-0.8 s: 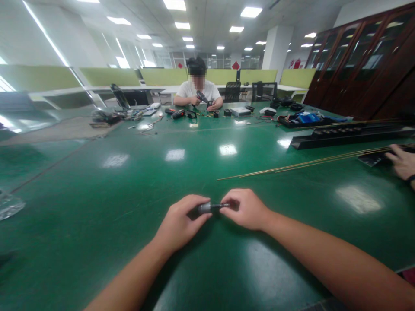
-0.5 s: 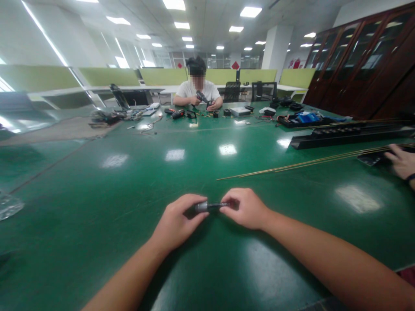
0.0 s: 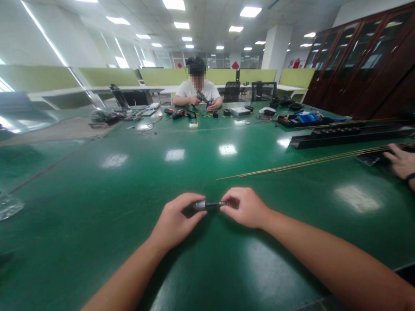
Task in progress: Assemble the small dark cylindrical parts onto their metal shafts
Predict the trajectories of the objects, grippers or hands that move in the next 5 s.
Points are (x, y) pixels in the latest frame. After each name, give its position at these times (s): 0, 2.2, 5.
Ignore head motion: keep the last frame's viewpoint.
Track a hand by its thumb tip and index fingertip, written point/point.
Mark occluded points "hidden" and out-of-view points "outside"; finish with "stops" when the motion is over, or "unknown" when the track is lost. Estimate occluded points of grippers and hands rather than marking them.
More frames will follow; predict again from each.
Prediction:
small dark cylindrical part: (224, 204) (221, 226) hidden
left hand: (204, 212)/(205, 201) (153, 258)/(156, 251) unknown
right hand: (223, 209)/(223, 206) (220, 236)/(221, 230) (222, 250)/(219, 237)

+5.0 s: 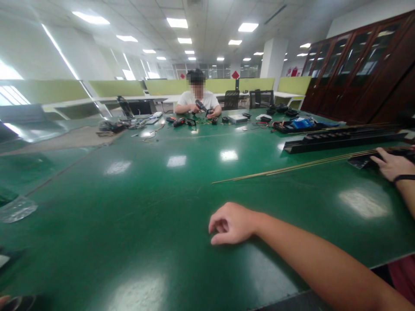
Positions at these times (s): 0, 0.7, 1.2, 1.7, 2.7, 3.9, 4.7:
metal shaft with grey collar: hidden hidden (188, 189) (207, 206) (207, 209) (206, 207) (202, 203)
right hand: (212, 247)/(211, 236) (211, 249)/(214, 237) (217, 213)/(222, 209) (217, 212)/(215, 199) (216, 213)/(214, 209) (216, 211)/(218, 209) (217, 208)/(218, 205)

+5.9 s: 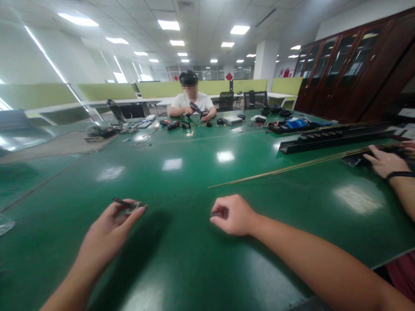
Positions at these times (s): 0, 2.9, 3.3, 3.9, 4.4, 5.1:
metal shaft with grey collar: hidden hidden (101, 211) (190, 221) (193, 223) (194, 224)
right hand: (213, 221)/(214, 217) (205, 252)/(208, 244) (190, 257)/(204, 250) (198, 235)/(209, 230) (204, 232)/(202, 216) (203, 229)/(200, 219)

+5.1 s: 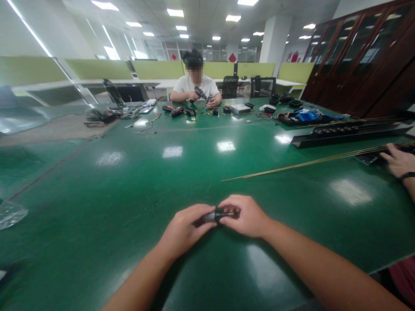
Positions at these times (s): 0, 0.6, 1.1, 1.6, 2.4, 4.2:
metal shaft with grey collar: (213, 216) (213, 217) (212, 217) (211, 216) (205, 211) hidden
small dark cylindrical part: (230, 213) (229, 215) (229, 215) (228, 214) (228, 207) (223, 221)
left hand: (214, 224)/(216, 212) (214, 224)/(214, 211) (214, 223)/(214, 212) (213, 222)/(212, 210) (207, 218)/(206, 205) (204, 237)/(209, 213)
right hand: (223, 221)/(219, 212) (221, 222)/(221, 218) (221, 221)/(223, 219) (222, 221)/(224, 218) (226, 213)/(227, 210) (222, 225)/(227, 224)

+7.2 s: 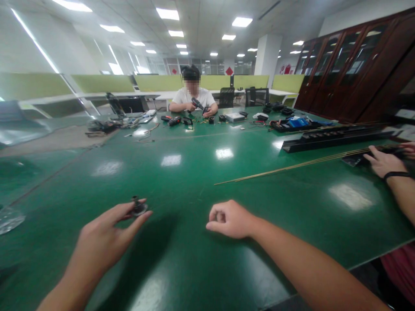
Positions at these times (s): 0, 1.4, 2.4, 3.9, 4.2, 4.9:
metal shaft with grey collar: (138, 207) (207, 212) stops
left hand: (150, 217)/(145, 204) (206, 216)/(208, 209) stops
right hand: (208, 228)/(213, 224) (216, 218)/(213, 210) (214, 216)/(211, 213) (214, 217)/(213, 216) stops

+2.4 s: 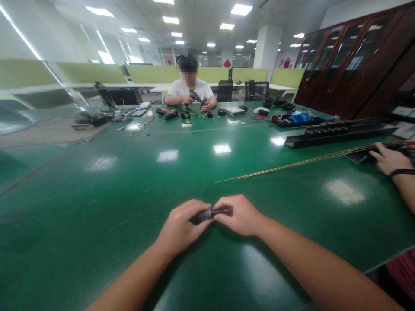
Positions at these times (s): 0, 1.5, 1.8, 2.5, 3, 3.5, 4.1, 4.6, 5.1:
metal shaft with grey collar: (208, 214) (208, 214) (208, 214) (206, 213) (204, 212) (201, 207) (145, 202) hidden hidden
small dark cylindrical part: (224, 211) (225, 212) (225, 212) (224, 210) (223, 208) (226, 203) (230, 225) (228, 231) (227, 229)
left hand: (210, 218)/(211, 211) (210, 219)/(211, 210) (210, 219)/(211, 210) (207, 217)/(209, 208) (206, 215)/(206, 206) (203, 213)/(202, 203) (152, 204)/(151, 199) unknown
right hand: (217, 218)/(213, 215) (216, 219)/(216, 217) (216, 218)/(216, 217) (217, 217)/(217, 215) (219, 214)/(219, 212) (226, 209)/(225, 207) (233, 235)/(233, 229) (230, 238)/(232, 232) (230, 237)/(230, 232)

